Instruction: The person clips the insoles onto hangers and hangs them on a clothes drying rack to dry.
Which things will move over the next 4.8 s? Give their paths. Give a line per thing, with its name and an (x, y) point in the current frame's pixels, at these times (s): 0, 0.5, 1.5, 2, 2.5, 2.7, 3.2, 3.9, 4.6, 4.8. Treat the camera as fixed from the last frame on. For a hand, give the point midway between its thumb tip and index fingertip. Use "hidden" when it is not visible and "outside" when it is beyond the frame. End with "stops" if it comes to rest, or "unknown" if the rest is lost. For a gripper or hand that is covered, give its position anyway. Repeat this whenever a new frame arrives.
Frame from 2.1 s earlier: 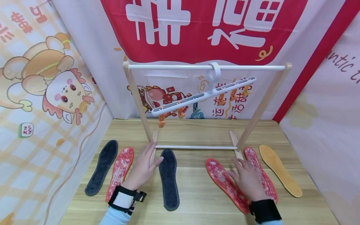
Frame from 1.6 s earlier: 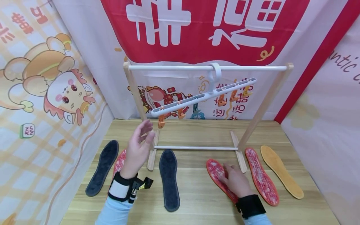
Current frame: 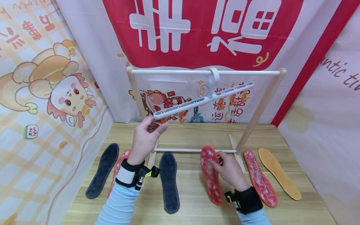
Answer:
red patterned insole: (212, 175) (195, 162) (173, 157) (173, 155) (172, 155) (172, 155) (171, 156) (169, 155) (164, 148) (166, 146)
right hand: (208, 159) (194, 152) (170, 146) (170, 144) (169, 142) (169, 142) (168, 140) (166, 141) (164, 137) (164, 136)

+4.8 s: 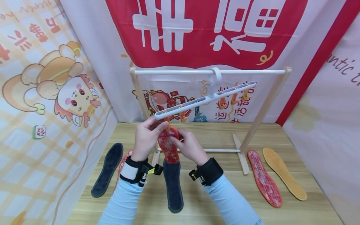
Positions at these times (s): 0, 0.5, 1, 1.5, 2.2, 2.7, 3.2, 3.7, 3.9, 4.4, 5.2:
red patterned insole: (169, 145) (172, 140) (183, 136) stops
red patterned insole: (265, 179) (265, 179) (265, 179) (265, 179) (265, 179) (265, 179) (265, 179) (263, 172) stops
left hand: (164, 119) (165, 118) (167, 118) (168, 116) (167, 118) (159, 127) (159, 145) (167, 171) (167, 175) (168, 178) (169, 177)
right hand: (168, 136) (172, 135) (187, 134) (201, 138) (215, 145) (228, 154) (244, 167) (264, 182) (264, 185) (263, 189) (273, 189)

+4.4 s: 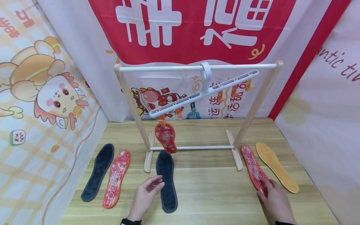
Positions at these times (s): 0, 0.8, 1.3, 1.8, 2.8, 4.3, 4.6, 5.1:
red patterned insole: (255, 171) (255, 169) (260, 168) (266, 165) (250, 167) (202, 149) (193, 151) (187, 145)
left hand: (160, 179) (161, 178) (162, 174) (165, 168) (169, 132) (175, 108) stops
right hand: (256, 185) (266, 185) (273, 179) (277, 168) (256, 153) (199, 126) (189, 127) (184, 125)

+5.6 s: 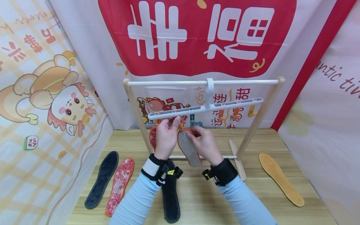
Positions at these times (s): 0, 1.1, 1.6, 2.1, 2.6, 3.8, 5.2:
red patterned insole: (120, 186) (120, 186) (120, 186) (120, 186) (120, 186) (120, 186) (124, 179)
left hand: (176, 116) (177, 117) (179, 122) (177, 127) (174, 131) (144, 162) (118, 167)
right hand: (184, 133) (180, 129) (182, 130) (184, 130) (186, 132) (221, 165) (236, 177)

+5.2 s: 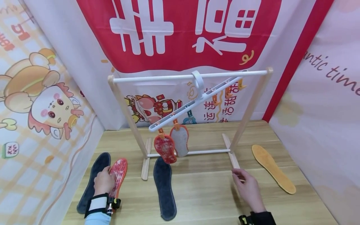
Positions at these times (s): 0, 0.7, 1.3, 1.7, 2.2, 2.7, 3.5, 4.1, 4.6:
red patterned insole: (116, 181) (122, 180) (116, 187) (114, 178) (119, 170) (129, 176) (158, 189) (161, 185) (164, 176)
white clip hanger: (200, 101) (200, 101) (200, 101) (200, 101) (200, 101) (200, 101) (199, 99) (194, 101) (186, 103)
left hand: (109, 169) (118, 170) (112, 166) (107, 161) (109, 161) (119, 169) (150, 181) (155, 174) (159, 162)
right hand: (230, 172) (230, 171) (229, 158) (226, 150) (218, 134) (198, 117) (187, 113) (178, 115) (169, 116)

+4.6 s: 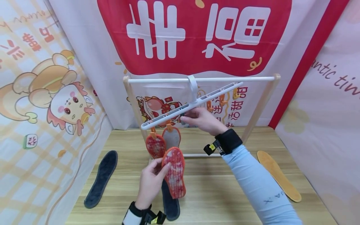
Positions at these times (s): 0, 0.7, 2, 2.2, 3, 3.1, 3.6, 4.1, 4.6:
red patterned insole: (174, 173) (182, 156) (180, 149) (182, 148) (183, 144) (183, 144) (182, 143) (181, 141) (183, 139)
left hand: (167, 161) (175, 144) (173, 140) (174, 138) (174, 135) (173, 135) (170, 137) (168, 137) (167, 140)
right hand: (179, 117) (174, 117) (174, 115) stops

